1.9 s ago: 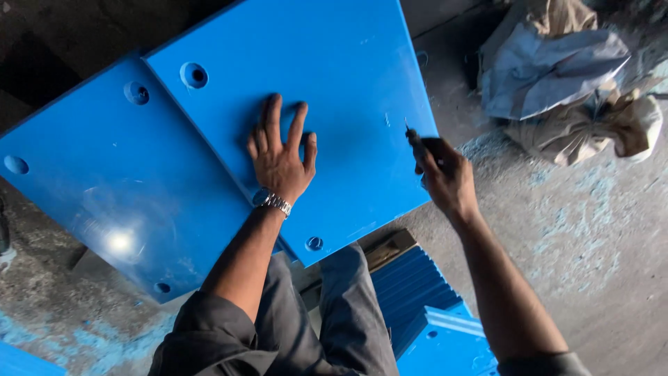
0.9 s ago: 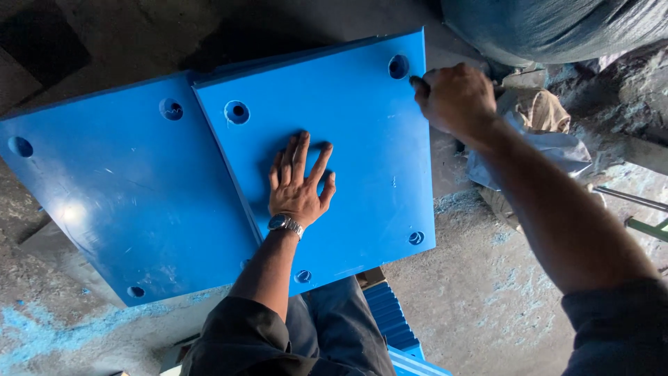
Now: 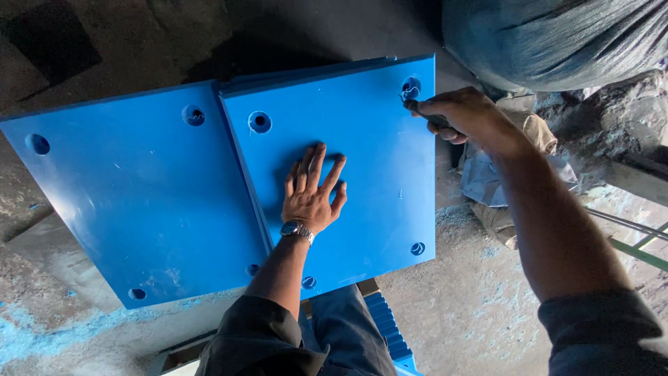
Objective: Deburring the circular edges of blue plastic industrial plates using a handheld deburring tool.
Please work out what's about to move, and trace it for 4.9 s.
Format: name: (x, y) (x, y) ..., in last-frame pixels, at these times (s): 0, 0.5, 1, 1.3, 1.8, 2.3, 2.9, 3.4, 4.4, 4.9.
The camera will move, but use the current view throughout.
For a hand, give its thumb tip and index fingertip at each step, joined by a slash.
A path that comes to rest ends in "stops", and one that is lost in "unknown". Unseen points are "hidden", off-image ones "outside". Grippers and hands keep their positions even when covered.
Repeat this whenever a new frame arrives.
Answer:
handheld deburring tool: (426, 112) (288, 123) (292, 134) (298, 126) (308, 113) (375, 225) (334, 280) (342, 294) outside outside
blue plastic four-hole plate: (339, 172) (339, 172) (339, 172) (339, 172) (339, 172) (339, 172) (359, 149) (352, 170) outside outside
left hand: (342, 186)/(342, 155) (345, 191)/(347, 162) (350, 194)/(353, 164) (354, 193)/(355, 166) (355, 187)/(358, 159) (355, 185)/(359, 159) (247, 54)/(221, 19) (250, 127)/(223, 116) (380, 333)/(363, 314) (369, 315)/(365, 310)
right hand: (426, 116)/(423, 124) (284, 130)/(295, 119) (291, 140)/(315, 141) (265, 139)/(279, 136) (302, 117)/(331, 126) (355, 225)/(360, 238) (335, 271)/(323, 275) (333, 286)/(338, 280) outside outside/(281, 375)

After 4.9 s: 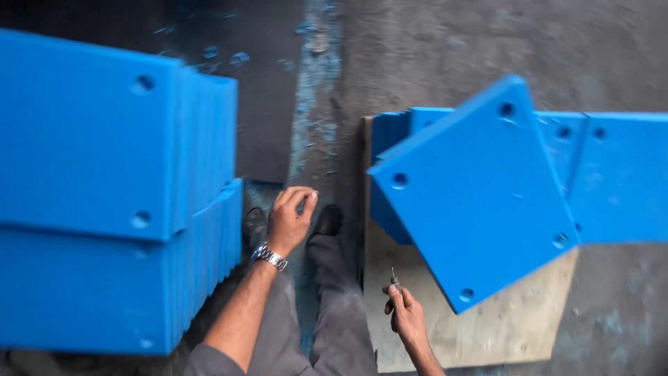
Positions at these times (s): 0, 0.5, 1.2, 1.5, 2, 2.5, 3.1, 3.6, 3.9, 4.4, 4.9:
handheld deburring tool: (396, 286) (204, 226) (178, 210) (182, 224) (175, 194) (162, 216) (155, 64) (188, 75) (170, 71) (168, 65) outside
left hand: (312, 197)/(313, 195) (93, 179)/(64, 163) (97, 169)/(60, 149) (96, 165)/(60, 146) (96, 164)/(61, 145) (92, 163)/(53, 143) (95, 169)/(73, 155) (88, 161)/(56, 143) (90, 158)/(55, 141) (90, 152)/(59, 135) (93, 160)/(59, 140)
right hand: (393, 288)/(384, 292) (204, 232)/(204, 216) (175, 216)/(188, 206) (177, 230)/(196, 233) (167, 200)/(186, 198) (158, 217)/(169, 221) (155, 72)/(163, 62) (179, 78)/(204, 84) (168, 74)/(190, 77) (161, 64)/(184, 74) outside

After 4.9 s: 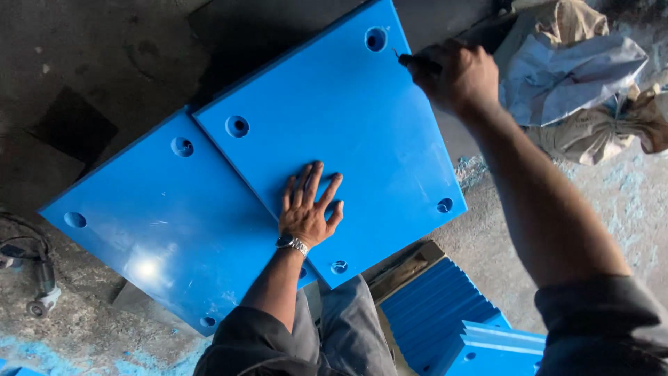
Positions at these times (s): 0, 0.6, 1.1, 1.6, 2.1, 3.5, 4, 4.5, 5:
handheld deburring tool: (417, 64) (411, 32) (384, 59) (400, 19) (322, 111) (252, 100) (339, 157) (363, 253) (367, 292)
blue plastic four-hole plate: (334, 146) (334, 146) (334, 146) (334, 146) (334, 146) (334, 146) (334, 146) (351, 141) (339, 202)
left hand: (340, 203)/(339, 173) (342, 206)/(342, 175) (343, 203)/(341, 174) (343, 202)/(341, 172) (344, 197)/(340, 168) (353, 203)/(352, 172) (351, 199)/(351, 174) (282, 118)/(262, 87) (223, 195)/(207, 194)
right hand: (410, 68)/(420, 60) (411, 39)/(426, 24) (384, 63)/(406, 68) (393, 18)/(415, 22) (325, 115)/(320, 110) (249, 101)/(281, 102) (323, 167)/(334, 177) (348, 245)/(358, 249) (356, 292)/(362, 292)

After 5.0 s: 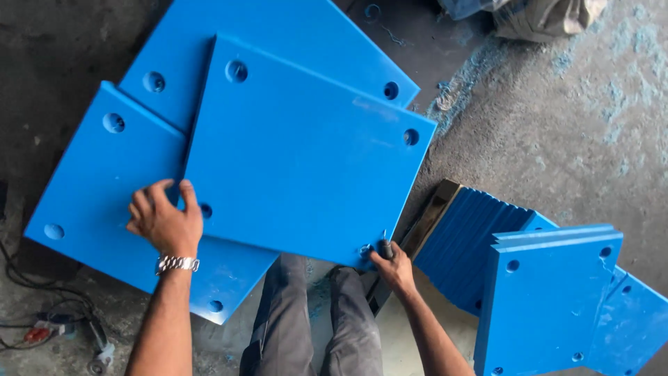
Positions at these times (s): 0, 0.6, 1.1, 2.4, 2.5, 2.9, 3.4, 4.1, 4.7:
handheld deburring tool: (386, 250) outside outside (303, 186) (304, 182) (307, 195) (295, 172) (378, 106) (388, 55)
blue plastic four-hole plate: (303, 157) (375, 304) (503, 342) (527, 297) stops
left hand: (189, 185)/(178, 192) (267, 263)/(263, 263) (473, 269)/(452, 256) (256, 169)/(246, 139) (256, 166)/(247, 137) (256, 163)/(245, 133) (256, 157)/(247, 127) (258, 152)/(249, 123) (259, 98)/(244, 73)
right hand: (373, 253)/(383, 254) outside outside (307, 196)/(307, 179) (305, 191)/(308, 178) (304, 201)/(313, 198) (298, 174)/(309, 182) (368, 107)/(376, 115) (384, 54)/(405, 63)

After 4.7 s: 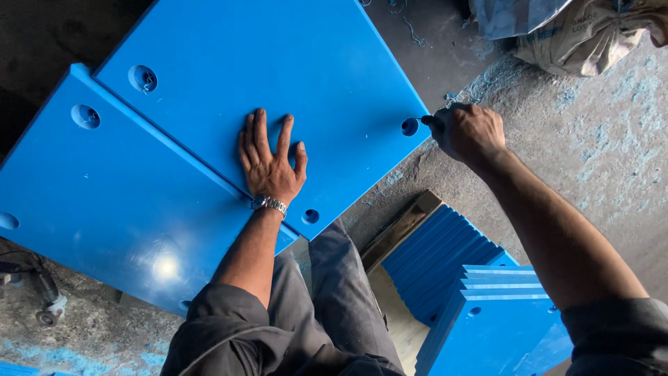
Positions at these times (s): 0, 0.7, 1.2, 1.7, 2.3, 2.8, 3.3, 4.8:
handheld deburring tool: (432, 122) (423, 115) (351, 17) outside outside outside outside (187, 66)
left hand: (300, 143)/(288, 115) (301, 141)/(290, 113) (299, 139)/(288, 110) (300, 141)/(289, 110) (301, 139)/(288, 107) (303, 138)/(291, 107) (307, 134)/(294, 102) (315, 137)/(303, 106)
right hand: (430, 122)/(446, 133) (423, 122)/(434, 129) (345, 20)/(357, 26) outside outside outside outside (183, 72)/(211, 64)

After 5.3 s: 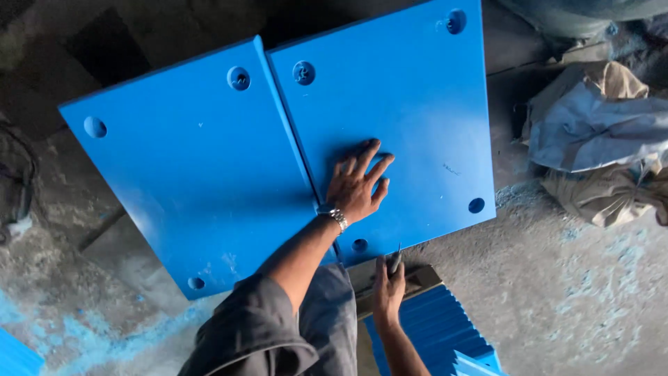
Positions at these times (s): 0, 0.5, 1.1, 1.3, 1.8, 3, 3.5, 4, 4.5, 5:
handheld deburring tool: (394, 264) (358, 247) (364, 353) outside outside outside (343, 284) (371, 191) (337, 208) (334, 180)
blue plastic four-hole plate: (388, 131) (401, 139) (429, 276) (433, 306) (448, 359) outside stops
left hand: (384, 182)/(389, 157) (309, 58)/(304, 20) (325, 143)/(301, 129) (316, 158)/(293, 146) (319, 170)/(298, 171) (396, 356)/(393, 350) (285, 207)/(280, 185) (322, 159)/(331, 135) (332, 159)/(344, 144) (243, 169)/(247, 143)
right hand: (380, 255)/(379, 265) (347, 235)/(356, 243) (357, 347)/(354, 352) outside outside outside (342, 290)/(348, 276) (366, 200)/(374, 189) (335, 214)/(341, 202) (333, 187)/(337, 175)

